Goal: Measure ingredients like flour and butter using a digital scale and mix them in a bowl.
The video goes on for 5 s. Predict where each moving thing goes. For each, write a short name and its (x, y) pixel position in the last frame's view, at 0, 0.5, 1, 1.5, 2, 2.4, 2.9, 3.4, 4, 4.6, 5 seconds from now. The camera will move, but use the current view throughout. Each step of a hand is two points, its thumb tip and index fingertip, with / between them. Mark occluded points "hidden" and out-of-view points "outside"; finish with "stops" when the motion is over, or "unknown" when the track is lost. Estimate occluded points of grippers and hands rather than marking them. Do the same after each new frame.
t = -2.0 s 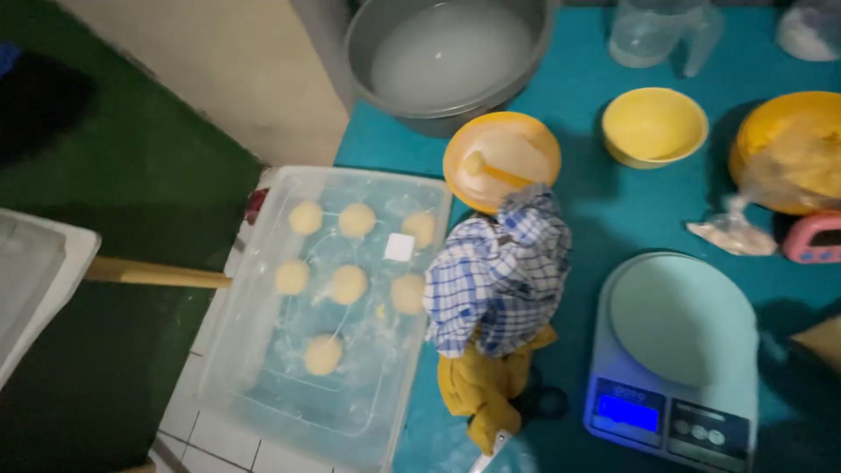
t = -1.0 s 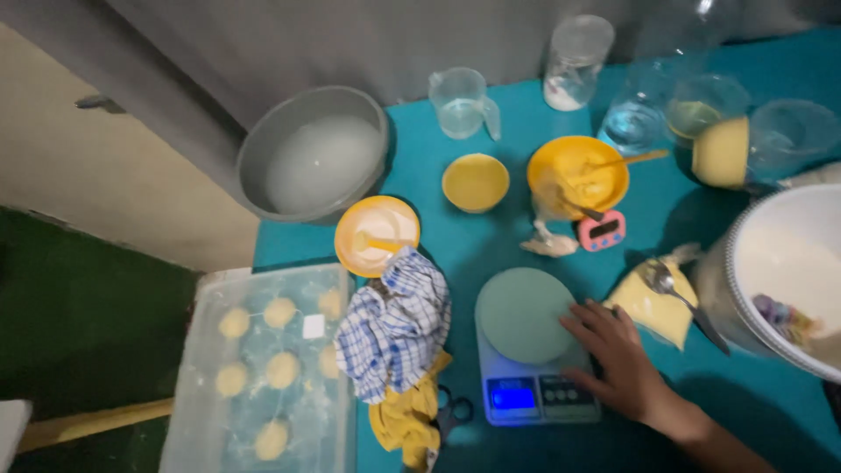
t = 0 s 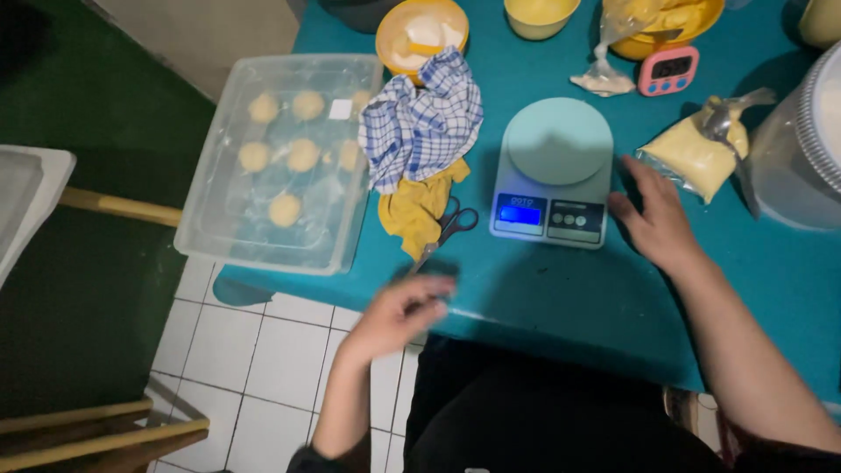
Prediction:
large white mixing bowl: (804, 151) (804, 151) (804, 151) (804, 151) outside outside outside (507, 165) (459, 167) (489, 164) outside
small yellow bowl: (821, 22) (821, 22) (821, 22) (821, 22) (821, 22) (821, 22) (821, 22) (821, 22) (821, 22) outside outside
left hand: (443, 308)/(437, 300) (487, 187)/(467, 140) (491, 166)/(475, 141) (524, 158)/(508, 125) (558, 188)/(554, 153) (806, 151)/(763, 128) (706, 167)/(693, 172) (397, 182)/(411, 147) (363, 193)/(374, 165) (371, 188)/(388, 160) (584, 9)/(602, 5)
right hand: (611, 200)/(626, 159) (586, 225)/(616, 164) (581, 223)/(615, 156) (581, 220)/(619, 159) outside outside outside outside outside (831, 21)/(828, 26) outside

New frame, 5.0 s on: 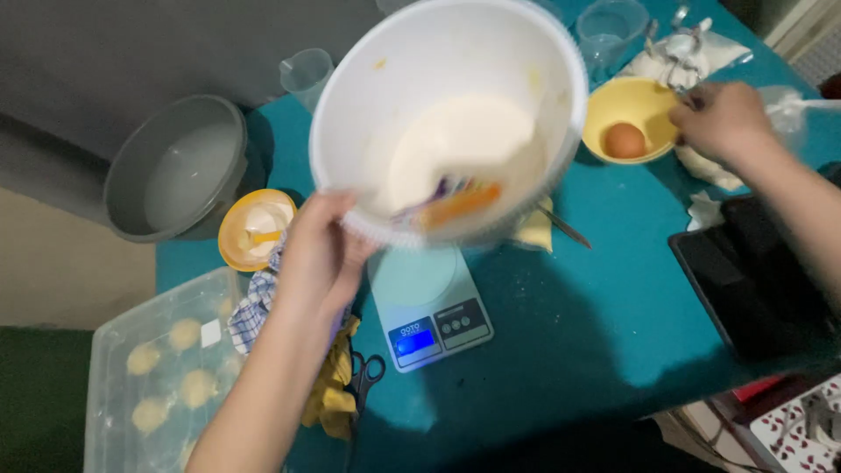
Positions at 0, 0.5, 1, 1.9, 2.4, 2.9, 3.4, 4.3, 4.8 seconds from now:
large white mixing bowl: (449, 121) (571, 38) (554, 95) stops
metal dough hooks: (678, 63) (723, 143) (676, 142) (544, 79) (566, 97) hidden hidden hidden hidden
small yellow bowl: (632, 120) (674, 209) (630, 214) (452, 279) (432, 283) (455, 305) (446, 359) (457, 377) (457, 381)
brown egg: (624, 141) (624, 141) (624, 141) (624, 141) (624, 141) (483, 309) (462, 222) (321, 256) (368, 190)
blue and white checkered cloth: (260, 305) (260, 305) (260, 305) (260, 305) (260, 305) (260, 305) (260, 305) (281, 296) (329, 241)
left hand: (344, 193)/(365, 176) (527, 53)/(526, 65) (538, 100)/(534, 122) (426, 272)/(462, 261) (417, 283)/(432, 263) (440, 302)/(450, 287) (414, 348)/(445, 328) (434, 363)/(453, 349) (431, 364)/(453, 350)
right hand: (678, 112)/(691, 110) (725, 205)/(735, 194) (680, 206)/(682, 202) (566, 94)/(582, 78) (491, 177)/(485, 160) (476, 334)/(475, 315) (451, 259)/(436, 223) (319, 271)/(309, 257) (371, 210)/(368, 187)

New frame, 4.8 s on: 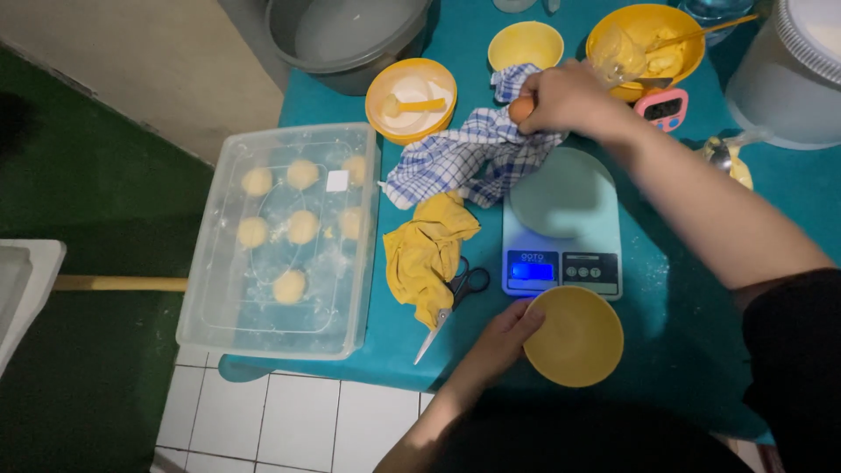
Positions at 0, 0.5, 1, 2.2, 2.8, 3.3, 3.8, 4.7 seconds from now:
small yellow bowl: (573, 336) (570, 337) (520, 215) (580, 189) stops
left hand: (537, 309)/(554, 305) (534, 309)/(551, 310) (473, 207)/(497, 195) (539, 170)/(538, 179) (515, 197)/(508, 187) (504, 210)/(503, 204) (509, 208)/(506, 203) (516, 210)/(513, 205)
right hand: (522, 133)/(527, 107) (547, 129)/(549, 92) (631, 249)/(627, 219) (614, 292)/(636, 250) (687, 257)/(721, 229) (689, 248)/(704, 237) (686, 250)/(698, 240) (632, 323)/(617, 300)

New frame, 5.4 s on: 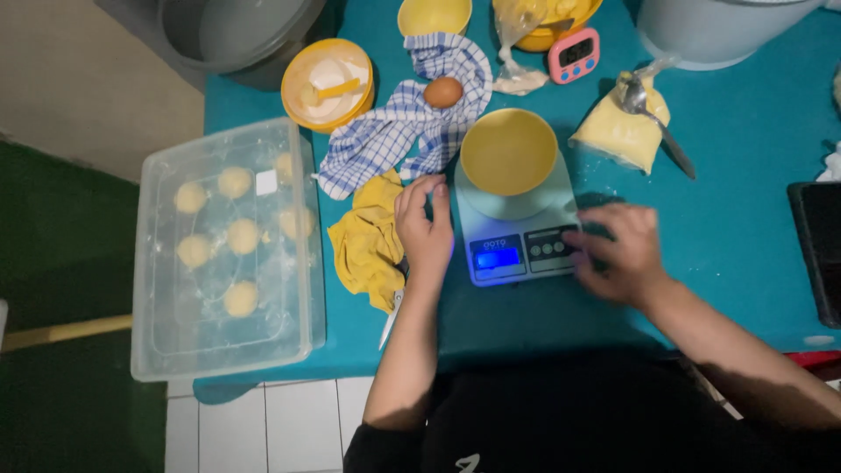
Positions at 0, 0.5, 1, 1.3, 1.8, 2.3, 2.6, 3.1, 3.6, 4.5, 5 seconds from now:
clear plastic bag of sugar with handles: (836, 89) (836, 89) outside (694, 261) (711, 279) (696, 272) (695, 275) (698, 277) (711, 259) (715, 234) (710, 233)
left hand: (441, 186)/(440, 179) (438, 191)/(438, 184) (443, 194)/(444, 187) (606, 248)/(605, 226) (687, 267)/(682, 235) (676, 271)/(676, 254) (665, 268)/(669, 251) (666, 271)/(679, 260) (644, 250)/(644, 226) (631, 263)/(617, 258) (635, 268)/(617, 259)

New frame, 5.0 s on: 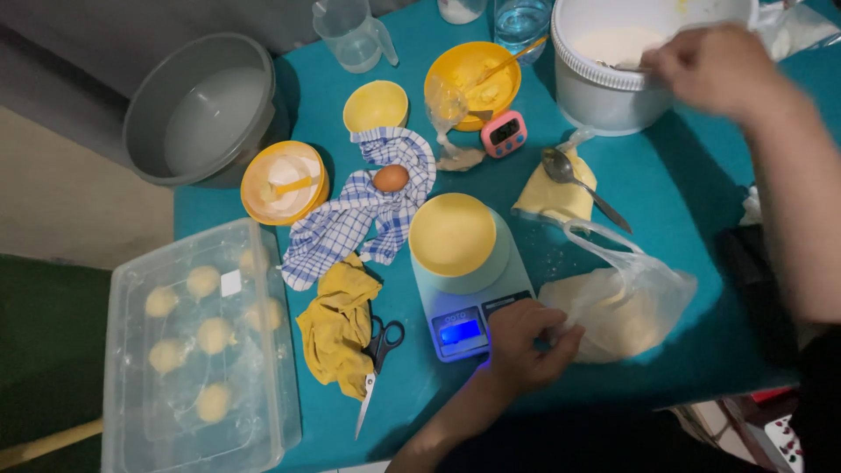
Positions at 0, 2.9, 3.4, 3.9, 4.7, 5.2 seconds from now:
colorful measuring spoon set: hidden hidden hidden hidden (752, 292) (715, 279)
clear plastic bag of sugar with handles: (618, 307) (632, 305) (627, 294) (622, 291) (632, 310) (636, 314)
left hand: (579, 329)/(561, 323) (647, 335)/(594, 269) (580, 268)/(569, 260) (552, 266)/(557, 228) (651, 338)/(645, 264) (602, 320)/(618, 238)

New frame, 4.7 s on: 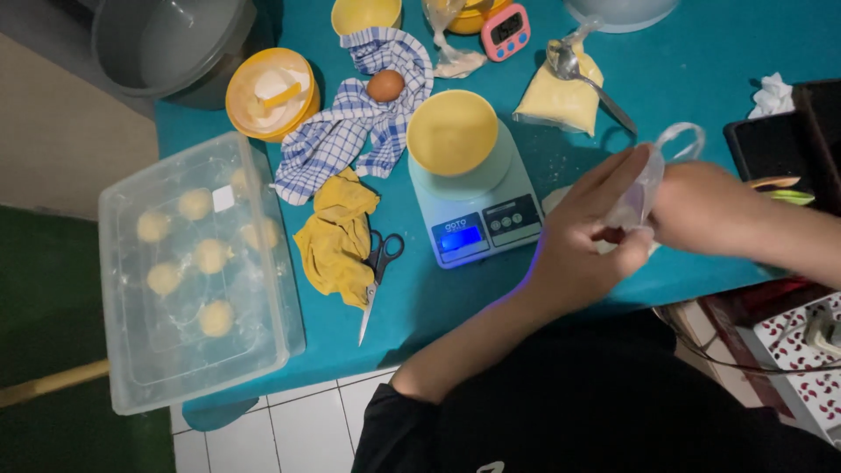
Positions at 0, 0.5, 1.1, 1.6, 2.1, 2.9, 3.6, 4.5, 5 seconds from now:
colorful measuring spoon set: (749, 194) (712, 187) (716, 174) (702, 124) (551, 100) (715, 170) (738, 159) (716, 125) (712, 114)
clear plastic bag of sugar with handles: (624, 210) (629, 215) (623, 221) (600, 221) (605, 232) (608, 222) (636, 185) (606, 190) (599, 195)
left hand: (643, 238)/(640, 158) (593, 226)/(612, 134) (560, 241)/(579, 152) (533, 241)/(529, 172) (566, 277)/(549, 235) (585, 231)/(590, 141) (686, 104)/(672, 25) (555, 182)/(563, 98) (536, 194)/(543, 118)
right hand: (645, 225)/(639, 213) (643, 177)/(656, 193) (659, 150)/(677, 174) (656, 105)/(682, 130) (482, 139)/(477, 123) (626, 213)/(604, 198) (664, 139)/(676, 155) (674, 107)/(709, 128) (671, 94)/(703, 117)

